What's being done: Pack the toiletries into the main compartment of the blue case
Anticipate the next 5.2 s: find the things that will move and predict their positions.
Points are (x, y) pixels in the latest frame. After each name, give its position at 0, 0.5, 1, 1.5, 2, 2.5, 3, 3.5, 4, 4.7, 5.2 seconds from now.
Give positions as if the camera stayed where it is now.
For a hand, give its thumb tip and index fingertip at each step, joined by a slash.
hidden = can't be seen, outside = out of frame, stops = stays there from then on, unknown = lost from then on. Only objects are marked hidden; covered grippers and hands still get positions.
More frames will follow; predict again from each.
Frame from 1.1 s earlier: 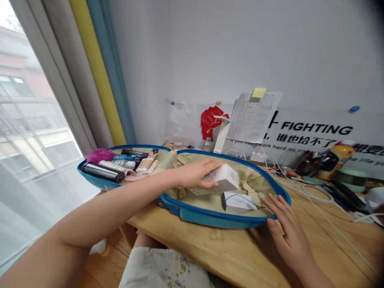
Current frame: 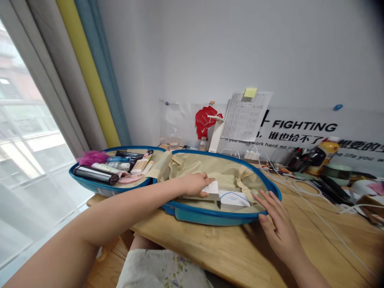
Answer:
long white carton: (209, 190) (210, 195) (199, 190) stops
glossy black bottle: (96, 174) (96, 174) (96, 174) (103, 176) (105, 166) (154, 149) (201, 182) (207, 196) (210, 204) (204, 204) (200, 202)
left hand: (207, 196)/(214, 179) (208, 200)/(212, 185) (126, 165)/(137, 160) (107, 183)/(117, 171) (112, 171)/(117, 163) (158, 143)/(166, 128) (212, 179)/(213, 168) (218, 204)/(218, 188) (218, 212)/(217, 196) (201, 206)/(207, 199) (130, 163)/(134, 158)

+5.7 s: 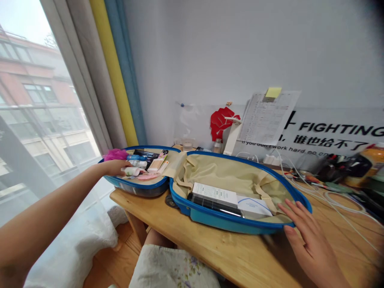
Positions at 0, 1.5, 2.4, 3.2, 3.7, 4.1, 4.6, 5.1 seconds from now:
white bottle with green print: (130, 170) (211, 181) (207, 180) stops
small clear bottle with white cap: (138, 164) (138, 164) (138, 164) (138, 164) (147, 149) (212, 160) (212, 174) (211, 176)
left hand: (131, 174)/(131, 168) (207, 185)/(210, 180) (177, 150)/(182, 148) (133, 167)/(138, 161) (145, 156)/(145, 151) (203, 165)/(207, 156) (205, 177)/(208, 172) (208, 178)/(207, 174)

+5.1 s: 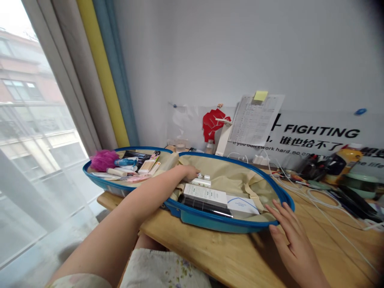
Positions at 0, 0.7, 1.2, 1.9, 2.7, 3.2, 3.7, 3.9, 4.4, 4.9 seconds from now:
slim blue bottle: (125, 162) (125, 162) (133, 155) (235, 184) (243, 191) (238, 189) stops
toothpaste tube: hidden (131, 163) (131, 163) (131, 163) (131, 163) (131, 163) (131, 163) (131, 163) (129, 163) (122, 159)
left hand: (200, 179)/(199, 175) (124, 167)/(128, 156) (131, 159)/(131, 152) (230, 186)/(227, 179) (238, 192)/(237, 185) (215, 154)/(217, 153) (129, 160)/(131, 159) (124, 169)/(128, 166) (131, 171)/(132, 171) (123, 152)/(122, 155)

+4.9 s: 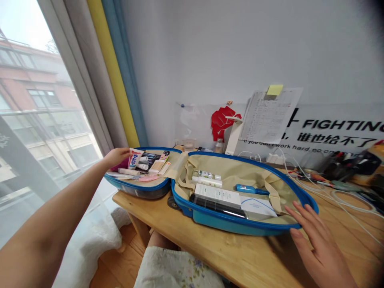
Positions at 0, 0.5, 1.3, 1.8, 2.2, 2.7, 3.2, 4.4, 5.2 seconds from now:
toothpaste tube: (134, 159) (195, 136) (254, 183) (255, 183) (248, 182) stops
pack of cotton swabs: (157, 166) (157, 166) (157, 166) (157, 166) (157, 166) (157, 165) (171, 152) (260, 207) (260, 207)
left hand: (133, 152)/(132, 155) (193, 128)/(193, 129) (254, 179)/(254, 180) (251, 179)/(250, 179) (228, 159)/(229, 165) (163, 161)/(157, 160) (175, 159)/(169, 148) (269, 202)/(264, 186) (161, 164)/(154, 168)

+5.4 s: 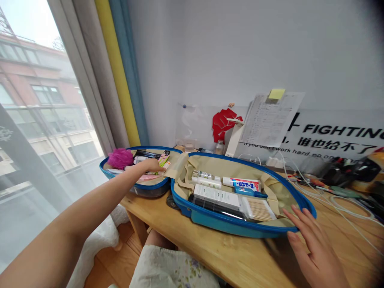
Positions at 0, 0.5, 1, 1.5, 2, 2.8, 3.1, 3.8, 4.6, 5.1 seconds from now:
small white and orange box: (164, 166) (165, 165) (208, 162) (207, 171) stops
flat green and pink packet: (163, 162) (163, 162) (163, 162) (163, 162) (163, 162) (164, 161) (165, 161) (223, 193) stops
left hand: (166, 173)/(157, 171) (165, 171)/(160, 172) (202, 164)/(202, 159) (204, 170)/(202, 165) (168, 157)/(166, 158) (162, 173)/(158, 171) (163, 167)/(159, 167) (206, 190)/(208, 187) (208, 192)/(211, 185) (163, 160)/(161, 159)

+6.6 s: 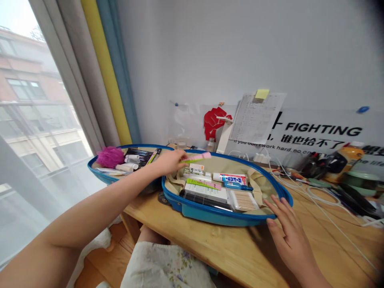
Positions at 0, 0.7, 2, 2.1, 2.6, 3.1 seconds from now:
flat green and pink packet: (196, 158) (208, 186) (204, 186) stops
left hand: (186, 164)/(185, 159) (198, 192)/(199, 186) (199, 173)/(202, 164) (183, 157)/(185, 154) (150, 167)/(147, 164) (153, 161)/(150, 162)

